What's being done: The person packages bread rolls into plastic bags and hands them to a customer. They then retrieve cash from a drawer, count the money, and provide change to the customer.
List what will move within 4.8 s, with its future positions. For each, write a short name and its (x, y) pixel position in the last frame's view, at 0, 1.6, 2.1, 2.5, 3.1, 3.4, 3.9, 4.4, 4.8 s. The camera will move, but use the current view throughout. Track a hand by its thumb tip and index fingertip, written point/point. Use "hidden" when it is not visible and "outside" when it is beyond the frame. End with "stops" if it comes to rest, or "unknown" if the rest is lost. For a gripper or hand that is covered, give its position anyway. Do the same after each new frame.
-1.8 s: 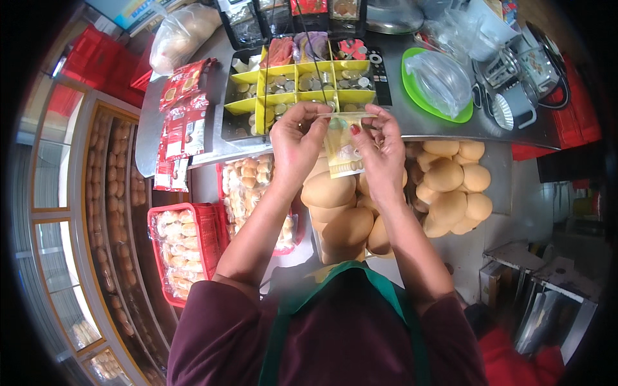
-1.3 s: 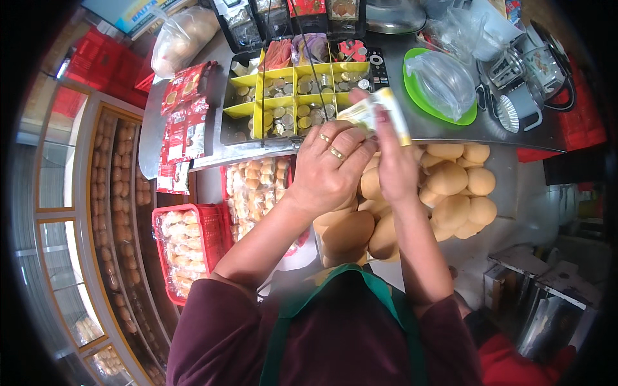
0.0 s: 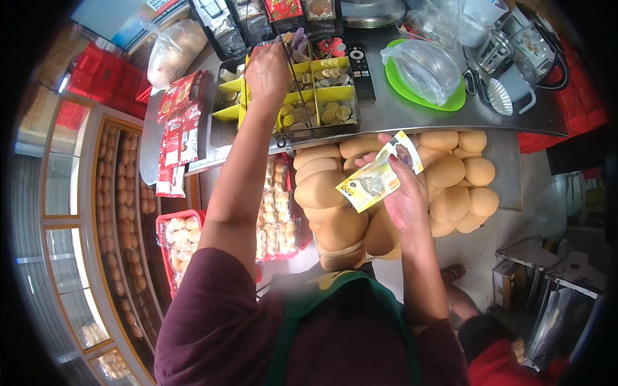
yellow 500-peso banknote: (379, 174) (295, 208) (279, 217) (298, 233) (359, 264) (375, 276) (396, 266) (337, 230) (332, 197)
left hand: (278, 54)/(278, 53) (280, 204)/(279, 197) (275, 197)/(277, 189) (288, 215)/(295, 207) (305, 270)/(304, 259) (343, 245)/(340, 237) (322, 266)/(320, 262) (335, 217)/(337, 207) (307, 190)/(312, 163)
right hand: (395, 157)/(381, 138) (304, 196)/(302, 169) (309, 219)/(296, 198) (346, 198)/(311, 207) (381, 250)/(378, 247) (400, 263)/(398, 262) (414, 256)/(414, 253) (346, 226)/(350, 209) (328, 191)/(317, 180)

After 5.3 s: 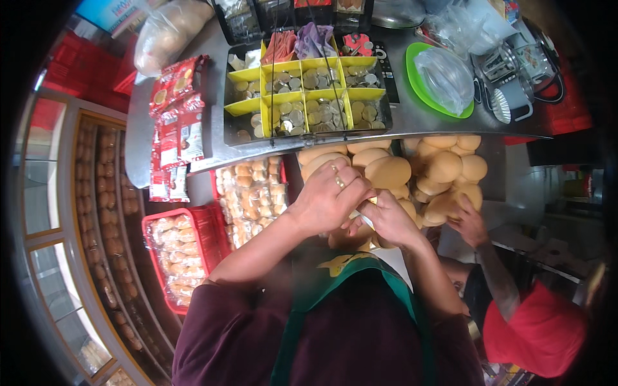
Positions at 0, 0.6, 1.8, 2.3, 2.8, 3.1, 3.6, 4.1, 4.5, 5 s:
yellow 500-peso banknote: (365, 214) (376, 193) hidden hidden (324, 42) stops
purple and blue 100-peso banknote: hidden hidden hidden hidden hidden (303, 46) (249, 77) (350, 119) (351, 121) (387, 151)
left hand: (359, 198)/(362, 188) (354, 180)/(363, 179) (329, 24)/(328, 21) (331, 33)/(329, 28) (284, 32)/(286, 26) (302, 31)/(294, 26) (241, 53)/(242, 56) (325, 103)/(328, 99) (329, 88)/(331, 86) (400, 192)/(405, 192)
right hand: (356, 203)/(344, 209) (378, 194)/(360, 187) (315, 70)/(321, 52) (346, 65)/(345, 49) (335, 69)/(331, 48) (336, 70)/(333, 49) (322, 75)/(317, 49) (353, 104)/(353, 104) (373, 112)/(358, 96) (405, 143)/(373, 141)

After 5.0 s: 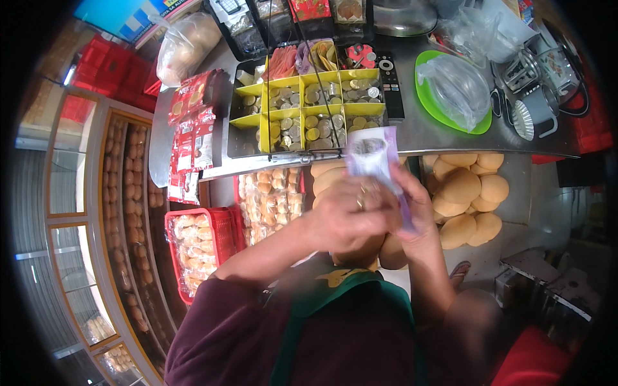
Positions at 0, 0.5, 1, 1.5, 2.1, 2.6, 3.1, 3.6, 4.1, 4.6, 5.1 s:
purple and blue 100-peso banknote: (377, 169) (388, 180) (371, 176) (340, 189) hidden hidden hidden hidden hidden hidden hidden
pale purple 100-peso banknote: hidden (298, 58) (309, 93) (355, 142) (406, 173) (410, 176) (382, 153) hidden hidden hidden hidden
purple 100-peso banknote: hidden hidden hidden hidden hidden (295, 58) (341, 140) (379, 152) (408, 195) (421, 198) (401, 179)
purple 100-peso banknote: hidden hidden hidden hidden hidden hidden hidden hidden hidden (289, 56) (378, 175)
left hand: (384, 213)/(389, 214) (298, 70)/(294, 64) (295, 96)/(287, 90) (329, 144)/(324, 134) (317, 134)/(319, 118) (293, 69)/(288, 72) (330, 140)/(322, 121) (373, 193)/(400, 169) (292, 61)/(289, 53) (287, 70)/(281, 76) (371, 176)/(355, 164)
right hand: (400, 160)/(366, 157) (395, 169)/(382, 146) (373, 156)/(365, 137) (348, 149)/(349, 127) (440, 138)/(417, 118) (421, 155)/(412, 136) (362, 150)/(367, 130) (409, 138)/(371, 132) (425, 167)/(412, 151) (429, 176)/(423, 158) (371, 191)/(382, 160)

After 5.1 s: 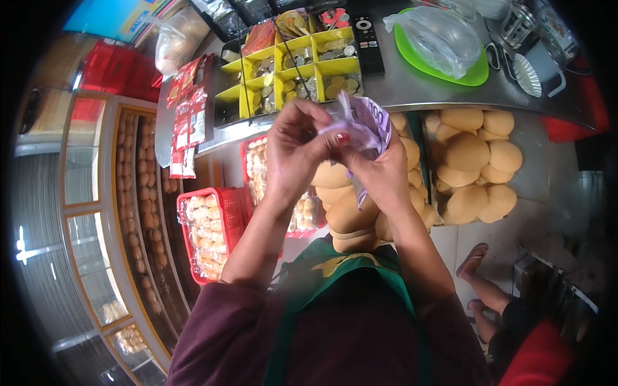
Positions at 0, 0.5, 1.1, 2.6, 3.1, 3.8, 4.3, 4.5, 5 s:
purple and blue 100-peso banknote: hidden hidden hidden hidden (352, 292) (341, 304) (338, 303) (318, 302) (369, 319)
pale purple 100-peso banknote: hidden hidden hidden (331, 292) (270, 275) (316, 282) (298, 274) (286, 274) hidden
purple 100-peso banknote: (375, 130) (402, 192) (284, 275) (186, 255) (248, 285) (295, 293) (267, 285) (265, 281) (254, 295)
purple 100-peso banknote: (346, 125) (309, 179) (261, 268) hidden hidden hidden hidden hidden hidden
left hand: (335, 126)/(317, 116) (291, 164)/(285, 144) (254, 259)/(245, 251) (188, 252)/(191, 245) (225, 260)/(221, 261) (280, 286)/(301, 299) (262, 259)/(263, 251) (243, 244)/(241, 236) (246, 275)/(249, 264)
right hand: (340, 144)/(352, 111) (385, 167)/(389, 156) (267, 265)/(266, 244) (321, 279)/(326, 258) (343, 274)/(355, 255) (353, 282)/(363, 258) (312, 288)/(327, 271) (309, 290)/(315, 264) (382, 297)/(355, 313)

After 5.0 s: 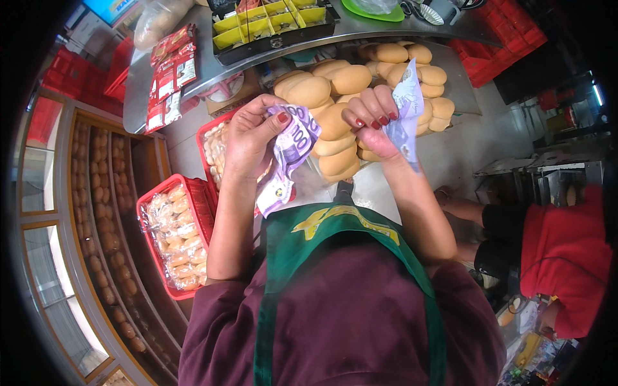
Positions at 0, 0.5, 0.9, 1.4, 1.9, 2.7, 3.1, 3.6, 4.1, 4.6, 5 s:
purple and blue 100-peso banknote: (408, 114) (386, 134) (365, 115) (306, 122) hidden hidden hidden hidden hidden hidden hidden
purple 100-peso banknote: (289, 154) (337, 202) (296, 231) (285, 201) (322, 131) (383, 92) (368, 76) (368, 55) (370, 62) (365, 61) (363, 62)
red 50-peso banknote: hidden hidden hidden hidden hidden hidden (310, 26) (340, 71) (351, 78) (349, 79) (346, 79)
left hand: (284, 115)/(285, 106) (325, 170)/(349, 168) (305, 190)/(310, 182) (267, 158)/(268, 146) (311, 103)/(313, 91) (254, 4)/(248, 6) (293, 34)/(291, 31) (307, 60)/(309, 58) (265, 38)/(276, 38) (269, 38)/(271, 40) (274, 25)/(275, 22)
right hand: (406, 79)/(395, 115) (374, 87)/(364, 121) (393, 88)/(389, 82) (327, 115)/(333, 97) (314, 120)/(302, 93) (398, 70)/(379, 67) (368, 63)/(360, 61) (351, 55)/(353, 48) (354, 64)/(356, 57) (349, 64)/(350, 56) (347, 65)/(347, 61)

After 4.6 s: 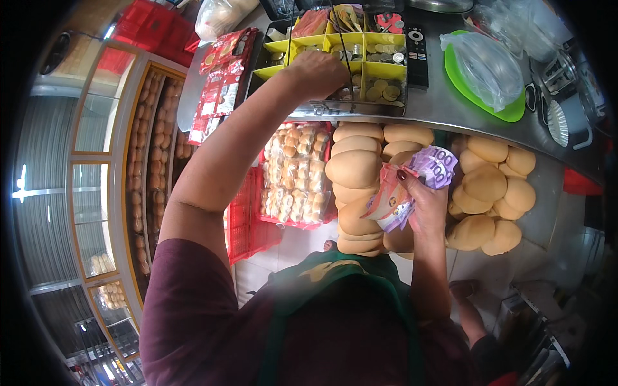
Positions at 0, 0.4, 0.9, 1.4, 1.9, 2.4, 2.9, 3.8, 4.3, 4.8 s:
purple 100-peso banknote: (427, 176) (428, 169) (356, 180) (194, 313) (193, 348) outside outside outside outside outside
red 50-peso banknote: (389, 195) (392, 185) (335, 211) (210, 324) (209, 378) outside outside outside outside outside
coin: hidden (332, 73) hidden hidden hidden hidden hidden hidden outside outside
left hand: (328, 81)/(332, 83) (329, 72)/(334, 65) (294, 225)/(298, 233) (216, 329)/(220, 326) (211, 382)/(213, 381) outside outside outside outside outside
right hand: (401, 174)/(414, 156) (405, 167)/(411, 156) (331, 192)/(337, 172) (202, 319)/(195, 316) (201, 353)/(199, 353) outside outside outside outside outside

